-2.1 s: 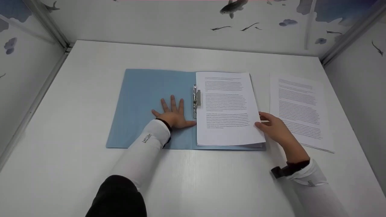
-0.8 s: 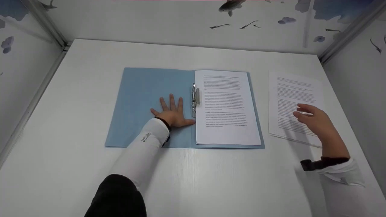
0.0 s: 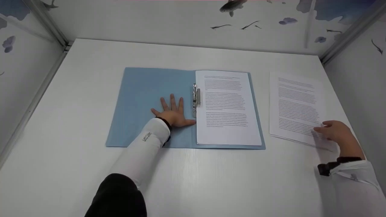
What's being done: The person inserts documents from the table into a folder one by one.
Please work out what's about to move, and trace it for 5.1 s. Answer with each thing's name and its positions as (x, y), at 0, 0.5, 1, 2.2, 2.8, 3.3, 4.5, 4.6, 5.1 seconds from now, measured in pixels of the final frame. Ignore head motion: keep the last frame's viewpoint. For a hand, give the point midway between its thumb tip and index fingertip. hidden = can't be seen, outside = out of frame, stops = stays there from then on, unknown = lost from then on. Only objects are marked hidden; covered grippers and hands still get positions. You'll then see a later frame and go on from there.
plain printed sheet: (299, 108) (299, 108) (299, 109) (300, 108) (301, 107) (297, 101) (272, 78) (265, 81) (242, 93)

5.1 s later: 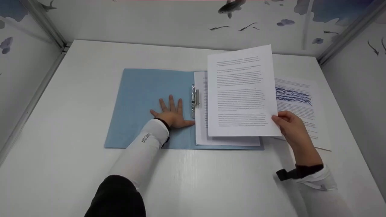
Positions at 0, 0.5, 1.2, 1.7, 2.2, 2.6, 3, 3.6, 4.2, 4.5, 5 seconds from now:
plain printed sheet: (241, 94) (232, 99) (227, 104) (226, 104) (226, 105) stops
right hand: (274, 116) (264, 118) (259, 120) (258, 120) (257, 122) (257, 121) (257, 122) (263, 120) (297, 108) (312, 114) (326, 131)

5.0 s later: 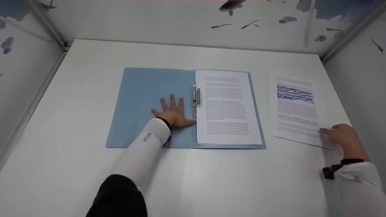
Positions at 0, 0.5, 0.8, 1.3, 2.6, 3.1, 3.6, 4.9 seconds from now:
printed sheet with one blue scribble block: (297, 108) (297, 108) (297, 108) hidden (299, 92) (302, 76) (267, 83) (228, 104)

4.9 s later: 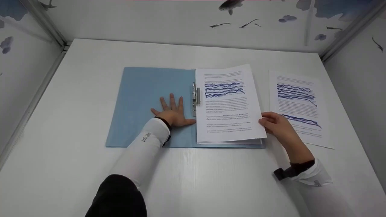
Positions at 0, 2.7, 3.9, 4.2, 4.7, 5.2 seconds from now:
right hand: (261, 117) (333, 129) unknown

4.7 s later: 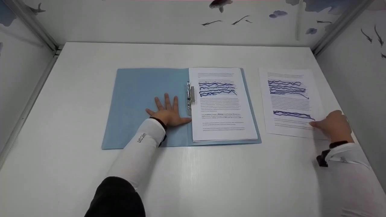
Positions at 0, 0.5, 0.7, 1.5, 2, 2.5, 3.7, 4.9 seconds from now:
printed sheet with two blue scribble blocks: (289, 101) (289, 102) (291, 101) (293, 97) (296, 80) (272, 78) (225, 102) (223, 103)
right hand: (323, 123) (327, 123) (329, 122) (337, 111) (337, 103) (305, 101) (260, 113) (256, 113)

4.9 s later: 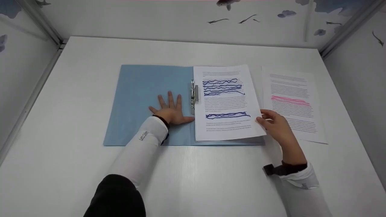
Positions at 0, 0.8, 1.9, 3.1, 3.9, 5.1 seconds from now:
right hand: (260, 114) (268, 111) (325, 121) (321, 123) (328, 120) unknown

